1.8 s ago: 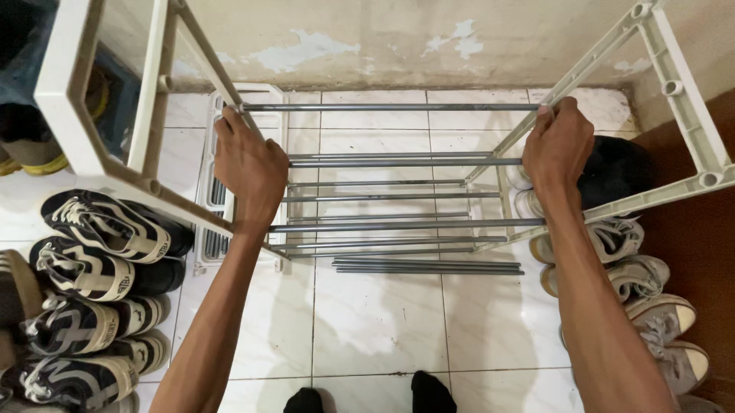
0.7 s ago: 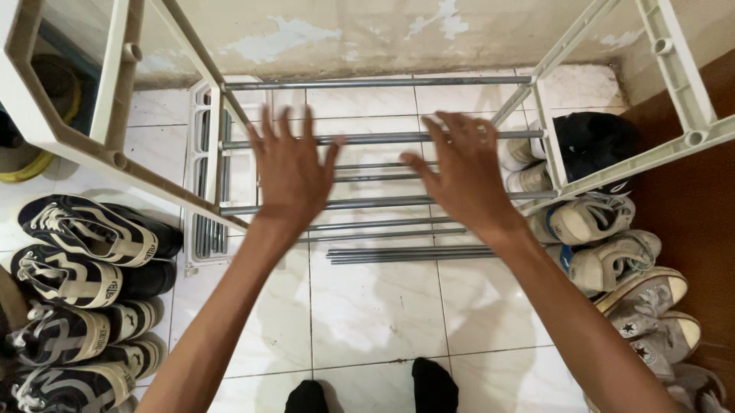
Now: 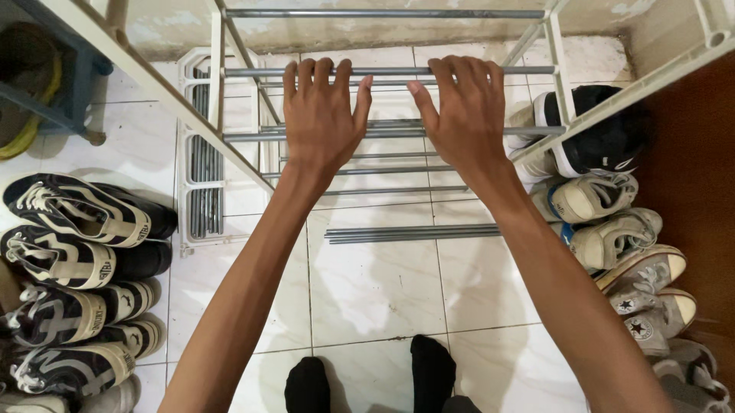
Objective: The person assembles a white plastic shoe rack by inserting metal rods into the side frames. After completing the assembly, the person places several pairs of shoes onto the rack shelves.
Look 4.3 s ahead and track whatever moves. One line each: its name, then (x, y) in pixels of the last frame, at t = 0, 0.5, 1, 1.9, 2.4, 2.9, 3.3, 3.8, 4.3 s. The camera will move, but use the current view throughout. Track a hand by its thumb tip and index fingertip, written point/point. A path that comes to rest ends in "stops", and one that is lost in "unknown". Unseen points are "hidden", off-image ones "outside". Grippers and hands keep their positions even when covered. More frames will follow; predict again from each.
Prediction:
white plastic shoe rack with metal rods: (390, 92) (390, 151) stops
gray metal rod: hidden hidden hidden (431, 231) (429, 234) (421, 220) (419, 184) (402, 119) (367, 45)
left hand: (367, 79)/(346, 64) (421, 126)/(421, 93) (419, 210)/(429, 198) (414, 243)/(410, 230) (412, 241)/(410, 232) (410, 222)/(409, 218) (398, 189)/(398, 180) (354, 126)/(354, 105) (271, 75)/(259, 42)
right hand: (410, 82)/(431, 66) (461, 110)/(473, 94) (454, 210)/(460, 203) (435, 241)/(438, 226) (432, 239)/(436, 226) (432, 226)/(434, 215) (408, 191)/(424, 184) (389, 121)/(411, 119) (351, 51)/(356, 43)

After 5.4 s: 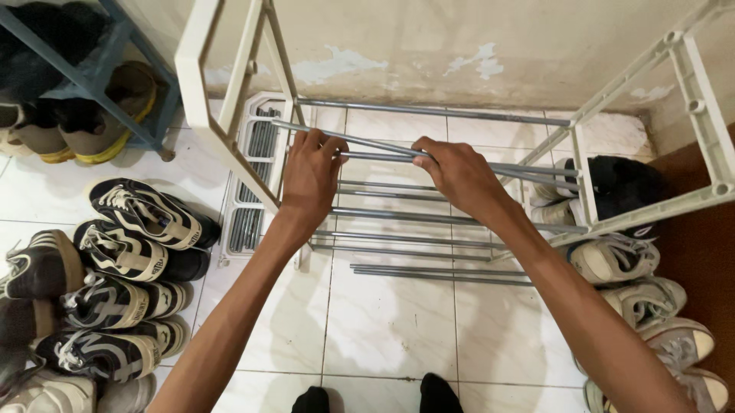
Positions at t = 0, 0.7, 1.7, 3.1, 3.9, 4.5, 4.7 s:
white plastic shoe rack with metal rods: (425, 172) (425, 172) (425, 172) (421, 178) (440, 164) (461, 160) (462, 158)
gray metal rod: (425, 154) (455, 97) (510, 59) (493, 53) (494, 43) (517, 42) (513, 41)
left hand: (341, 159)/(343, 152) (332, 104)/(328, 82) (313, 84)/(269, 34) (294, 89)/(253, 35) (304, 78)/(258, 23) (281, 88)/(267, 25) (285, 95)/(267, 24)
right hand: (412, 159)/(418, 157) (431, 98)/(438, 90) (452, 55)/(476, 59) (396, 48)/(393, 41) (381, 40)/(374, 27) (377, 29)/(371, 27) (378, 31)/(377, 34)

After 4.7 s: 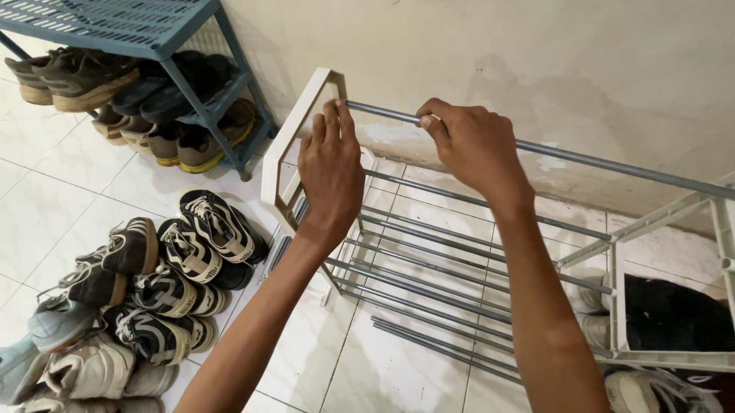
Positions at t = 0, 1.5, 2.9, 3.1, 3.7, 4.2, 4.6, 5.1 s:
white plastic shoe rack with metal rods: (471, 241) (473, 231) (466, 230) (461, 232) (525, 226) (525, 226) (515, 199) (518, 191)
gray metal rod: (540, 149) (532, 152) (536, 154) (535, 154) (531, 142) (487, 123) (491, 118) (482, 118)
left hand: (338, 154)/(336, 102) (340, 155)/(338, 105) (350, 152)/(342, 108) (350, 153)/(343, 109) (392, 147)/(366, 105) (558, 157)/(580, 122) (683, 144)/(693, 129) (664, 140)/(697, 132)
right hand: (421, 121)/(422, 122) (400, 124)/(409, 117) (394, 124)/(402, 119) (396, 122)/(399, 128) (443, 111)/(450, 117) (611, 152)/(625, 149) (673, 195)/(714, 150) (687, 201)/(722, 155)

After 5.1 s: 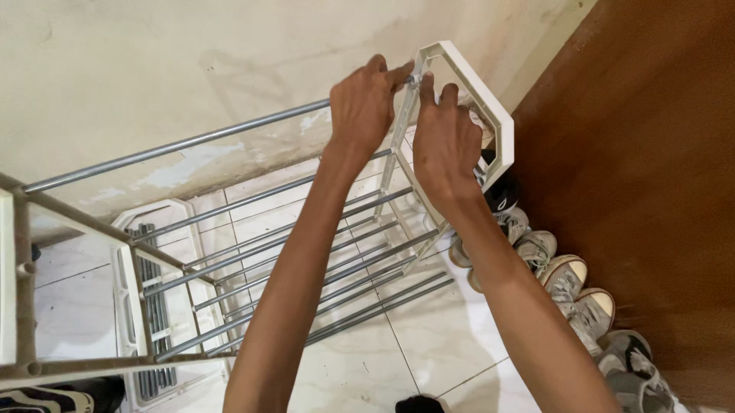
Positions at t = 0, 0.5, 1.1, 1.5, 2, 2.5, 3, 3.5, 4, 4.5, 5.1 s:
left hand: (394, 80)/(410, 64) (396, 81)/(405, 73) (395, 83)/(407, 73) (395, 85)/(404, 77) (390, 101)/(380, 92) (388, 90)/(366, 100) (392, 92)/(369, 98) (379, 97)/(369, 97) (380, 94)/(366, 96) (350, 129)/(361, 96) (290, 257)/(278, 213)
right hand: (435, 122)/(433, 76) (433, 124)/(430, 74) (434, 127)/(430, 73) (431, 127)/(427, 75) (428, 128)/(435, 81) (428, 123)/(431, 94) (427, 121)/(431, 89) (425, 121)/(429, 89) (425, 123)/(429, 90) (396, 129)/(408, 86) (335, 251)/(317, 197)

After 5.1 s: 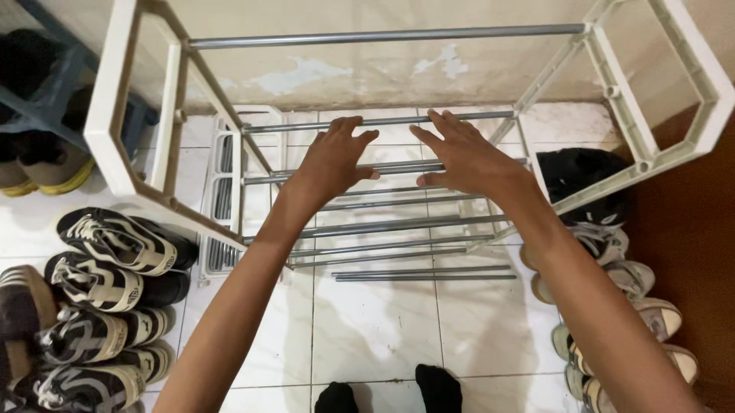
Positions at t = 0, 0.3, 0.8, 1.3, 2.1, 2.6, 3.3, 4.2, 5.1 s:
white plastic shoe rack with metal rods: (388, 161) (388, 161) (369, 145) (362, 112) (320, 245) stops
gray metal rod: (423, 272) (423, 272) (423, 272) (423, 272) (423, 272) (423, 272) (430, 284) (427, 232) (408, 181)
left hand: (377, 178)/(376, 134) (360, 179)/(365, 167) (339, 157)/(358, 144) (333, 130)/(350, 115) (397, 145)/(393, 120) (393, 227)/(403, 215) (385, 290)/(383, 283) (368, 240)/(373, 233) (308, 170)/(320, 160)
right hand: (421, 185)/(417, 128) (415, 187)/(411, 161) (401, 153)/(410, 145) (399, 123)/(408, 111) (405, 115)/(410, 106) (422, 206)/(426, 201) (441, 288)/(435, 283) (394, 242)/(398, 234) (372, 174)/(369, 162)

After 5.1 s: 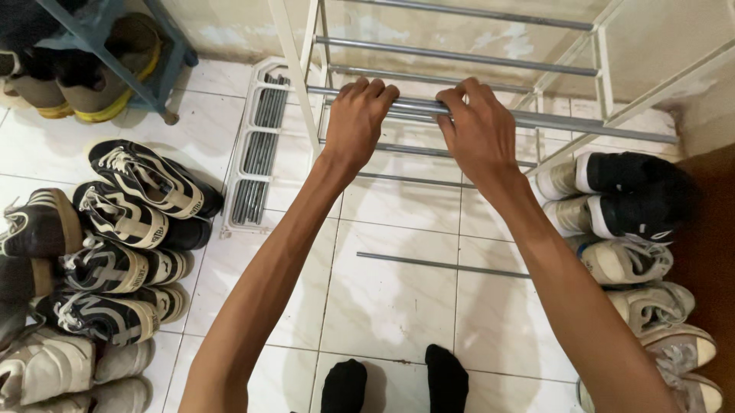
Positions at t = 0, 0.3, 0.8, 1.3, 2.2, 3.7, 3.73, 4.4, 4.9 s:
white plastic shoe rack with metal rods: (448, 80) (448, 80) (448, 80) (448, 80) (490, 87) (512, 47) (513, 45) (517, 58) (504, 72)
gray metal rod: (488, 114) (497, 122) (495, 149) (472, 140) (524, 39) (518, 12) (519, 12) (524, 10) (516, 2)
left hand: (375, 106)/(389, 97) (374, 122)/(389, 114) (371, 149)/(381, 141) (363, 130)/(370, 121) (324, 68)/outside (299, 44)/outside (301, 42)/outside (304, 29)/outside (291, 44)/outside
right hand: (441, 116)/(442, 102) (442, 125)/(448, 116) (418, 158)/(433, 146) (384, 142)/(405, 128) (424, 24)/(431, 30) (405, 8)/(416, 10) (405, 8)/(416, 11) (406, 6)/(422, 11) outside/(410, 17)

